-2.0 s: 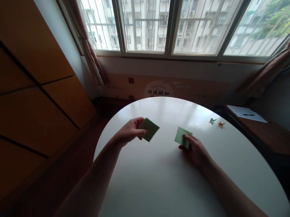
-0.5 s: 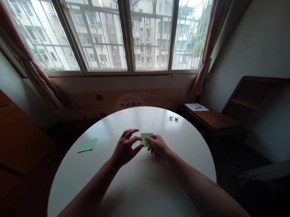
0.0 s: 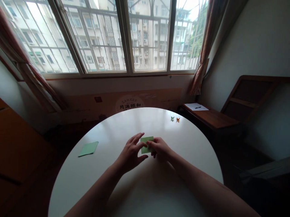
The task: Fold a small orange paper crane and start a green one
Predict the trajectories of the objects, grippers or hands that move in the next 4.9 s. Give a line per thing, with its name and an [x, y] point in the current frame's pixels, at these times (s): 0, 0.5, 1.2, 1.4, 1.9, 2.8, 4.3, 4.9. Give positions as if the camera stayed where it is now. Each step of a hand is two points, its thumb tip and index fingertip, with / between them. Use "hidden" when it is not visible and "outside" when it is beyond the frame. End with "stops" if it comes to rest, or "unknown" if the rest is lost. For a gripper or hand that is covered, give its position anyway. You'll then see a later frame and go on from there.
single green origami sheet: [147, 145] [146, 143] [142, 140] [146, 141] [147, 146] [146, 149] [152, 157] [152, 156]
left hand: [145, 155]/[146, 148] [143, 148]/[144, 146] [141, 141]/[140, 142] [144, 144]/[143, 144] [146, 149]/[146, 148] [144, 148]/[143, 148] [144, 158]/[145, 155] [144, 157]/[146, 154]
right hand: [145, 141]/[145, 146] [145, 144]/[145, 146] [148, 137]/[145, 138] [147, 139]/[144, 140] [144, 143]/[147, 147] [146, 143]/[145, 145] [145, 156]/[148, 156] [145, 158]/[148, 157]

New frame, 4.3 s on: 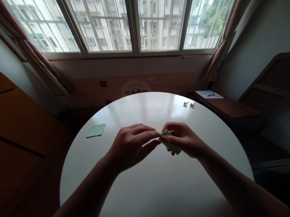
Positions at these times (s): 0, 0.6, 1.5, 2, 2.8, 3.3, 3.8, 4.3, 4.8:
left hand: [159, 142]/[162, 139] [160, 141]/[162, 138] [161, 140]/[163, 138] [160, 141]/[163, 139] [160, 141]/[162, 138] [160, 136]/[159, 136] [162, 136]/[161, 139] [160, 135]/[159, 138] [158, 135]/[157, 135]
right hand: [162, 141]/[164, 140] [162, 142]/[164, 142] [162, 141]/[165, 142] [162, 143]/[165, 142] [162, 142]/[166, 141] [162, 140]/[165, 140] [161, 141]/[164, 140] [166, 129]/[166, 132] [162, 132]/[159, 132]

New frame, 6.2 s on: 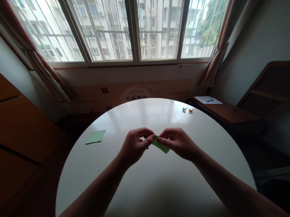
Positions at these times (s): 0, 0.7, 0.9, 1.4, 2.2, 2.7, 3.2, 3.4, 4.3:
single green origami sheet: [161, 144] [154, 134] [156, 137] [160, 140] [165, 145] stops
left hand: [155, 137]/[156, 139] [149, 129]/[147, 131] [154, 134]/[153, 132] [158, 137]/[158, 138] [161, 140]/[160, 141] stops
right hand: [155, 142]/[157, 144] [160, 138]/[157, 123] [158, 141]/[157, 137] [160, 137]/[161, 138] [160, 138]/[159, 141] stops

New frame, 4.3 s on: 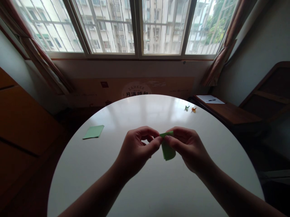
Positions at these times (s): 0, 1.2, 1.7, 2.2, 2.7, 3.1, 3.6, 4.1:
left hand: [164, 142]/[162, 141] [157, 141]/[160, 136] [159, 144]/[163, 142] stops

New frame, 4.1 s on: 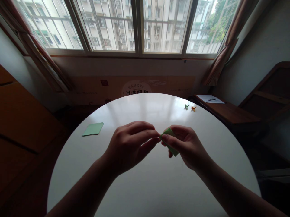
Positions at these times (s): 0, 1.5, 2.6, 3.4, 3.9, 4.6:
single green origami sheet: [170, 142] [170, 140] [167, 140] [153, 136] [150, 124] [156, 128]
left hand: [159, 139]/[160, 137] [162, 139]/[161, 140] [160, 137]/[158, 138] [152, 126]/[150, 130] [142, 118]/[141, 120] [154, 126]/[152, 129]
right hand: [161, 137]/[161, 142] [166, 133]/[165, 135] [167, 129]/[166, 131] [159, 136]/[158, 139] [152, 141]/[152, 129] [169, 122]/[161, 121]

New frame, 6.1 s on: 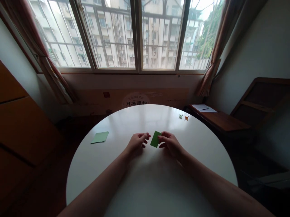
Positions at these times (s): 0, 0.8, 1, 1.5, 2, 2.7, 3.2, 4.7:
single green origami sheet: [156, 139] [159, 144] stops
left hand: [150, 133]/[151, 139] [159, 140]/[160, 143] [159, 141]/[159, 143] [159, 143]/[159, 143] [159, 143]/[159, 143] stops

